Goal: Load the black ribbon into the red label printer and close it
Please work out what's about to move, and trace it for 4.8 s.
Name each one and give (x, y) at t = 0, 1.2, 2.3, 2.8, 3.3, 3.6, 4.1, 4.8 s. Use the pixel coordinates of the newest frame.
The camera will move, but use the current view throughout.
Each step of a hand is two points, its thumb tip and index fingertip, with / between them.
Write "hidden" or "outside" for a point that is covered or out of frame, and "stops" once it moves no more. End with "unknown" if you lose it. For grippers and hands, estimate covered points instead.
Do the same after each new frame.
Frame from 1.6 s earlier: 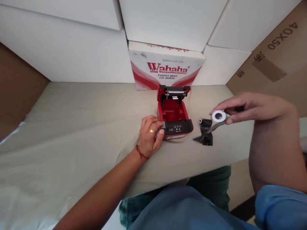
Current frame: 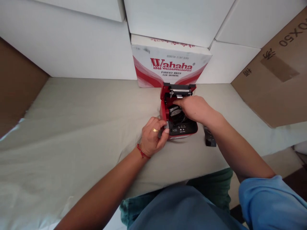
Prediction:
left hand: (167, 128)/(169, 126) (167, 129)/(169, 126) (167, 128)/(169, 125) (167, 129)/(169, 125) (168, 129)/(169, 125) (175, 132)/(168, 124) (172, 129)/(166, 123) (175, 129)/(169, 124)

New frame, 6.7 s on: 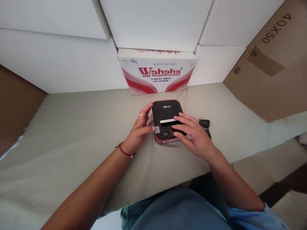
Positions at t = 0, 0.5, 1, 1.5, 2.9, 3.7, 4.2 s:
black ribbon roll with wide core: hidden hidden (166, 119) (168, 118) (182, 124) stops
black ribbon roll with narrow core: (204, 124) (204, 124) (204, 124) (204, 124) (197, 124) (168, 115) (167, 117)
right hand: (175, 133)/(170, 127) (179, 138)/(170, 131) (175, 116)/(170, 116) (173, 119)/(170, 116) (192, 128)/(187, 120) (171, 118)/(163, 113) (182, 144)/(170, 134)

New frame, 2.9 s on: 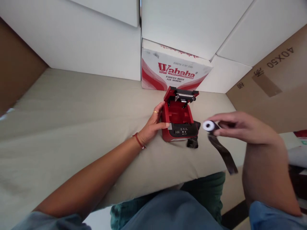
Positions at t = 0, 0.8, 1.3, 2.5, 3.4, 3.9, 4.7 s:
black ribbon roll with narrow core: (211, 127) (178, 115) (178, 116) hidden hidden hidden (177, 116)
right hand: (207, 130)/(199, 122) (181, 117)/(174, 111) (190, 144)/(184, 132) (203, 109)/(188, 111) (191, 128)/(183, 121) (187, 139)/(181, 131) (184, 115)/(178, 112)

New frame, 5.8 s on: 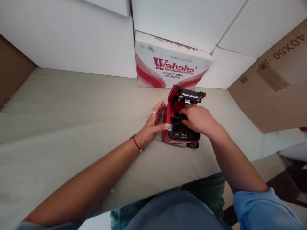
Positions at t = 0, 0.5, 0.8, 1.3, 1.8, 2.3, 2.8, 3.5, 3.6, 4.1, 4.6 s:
red and black label printer: (182, 117) (182, 117) (181, 117) (182, 118) (181, 117) (183, 116) (182, 116) (183, 115) (184, 116) (184, 119) (189, 116)
black ribbon roll with wide core: (194, 144) (194, 144) (194, 144) (194, 144) (232, 133) (180, 114) (180, 117) (180, 117) (180, 117) hidden hidden
black ribbon roll with narrow core: (179, 118) (271, 139) (211, 115) (209, 125) (210, 119) stops
left hand: (169, 126)/(165, 101) (168, 126)/(165, 102) (167, 123)/(164, 104) (167, 120)/(166, 109) (170, 129)/(167, 102) (172, 135)/(170, 103) (173, 135)/(170, 106) (177, 142)/(195, 137) (177, 143)/(195, 138) (174, 142)/(190, 140) (170, 142)/(183, 136)
right hand: (185, 120)/(181, 116) (262, 146)/(229, 130) (212, 122)/(209, 115) (201, 122)/(197, 115) (234, 137)/(223, 128) (184, 116)/(178, 110) (192, 136)/(185, 134) (209, 99)/(199, 90) (212, 100)/(197, 92) (204, 122)/(189, 121) (199, 123)/(188, 122)

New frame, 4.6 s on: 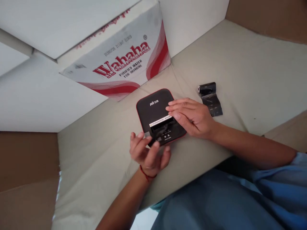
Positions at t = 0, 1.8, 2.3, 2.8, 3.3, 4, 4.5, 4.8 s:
red and black label printer: (160, 116) (160, 116) (158, 115) (160, 112) (160, 111) (157, 110) stops
black ribbon roll with wide core: hidden (159, 116) (192, 92) (191, 111) stops
black ribbon roll with narrow core: (207, 89) (207, 89) (207, 89) (208, 91) (190, 97) (158, 109) (159, 117) (159, 117)
left hand: (162, 146)/(160, 145) (151, 144)/(150, 137) (165, 147)/(156, 140) (168, 139)/(161, 137) (170, 140)/(160, 136) (170, 143)/(176, 137) stops
right hand: (175, 118)/(165, 121) (164, 112)/(162, 112) (192, 96)/(188, 93) (205, 95)/(198, 86) unknown

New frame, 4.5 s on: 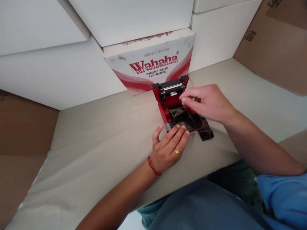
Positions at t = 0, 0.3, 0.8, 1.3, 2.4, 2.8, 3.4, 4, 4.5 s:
red and black label printer: (177, 108) (176, 109) (176, 112) (175, 113) (175, 113) (176, 114) (177, 114) (178, 114) (178, 110)
left hand: (181, 140)/(189, 133) (181, 139)/(189, 132) (182, 141)/(190, 133) (177, 142)/(185, 137) (167, 135)/(167, 122) (164, 132)/(170, 127) (162, 134)/(170, 127) (162, 131)/(168, 130) (165, 133)/(169, 128)
right hand: (182, 98)/(178, 101) (191, 71)/(186, 68) (197, 99)/(185, 101) (181, 122)/(183, 111) (183, 126)/(181, 117) (186, 128)/(183, 121) (190, 130)/(183, 126) (190, 129)/(185, 127) (180, 108)/(176, 110)

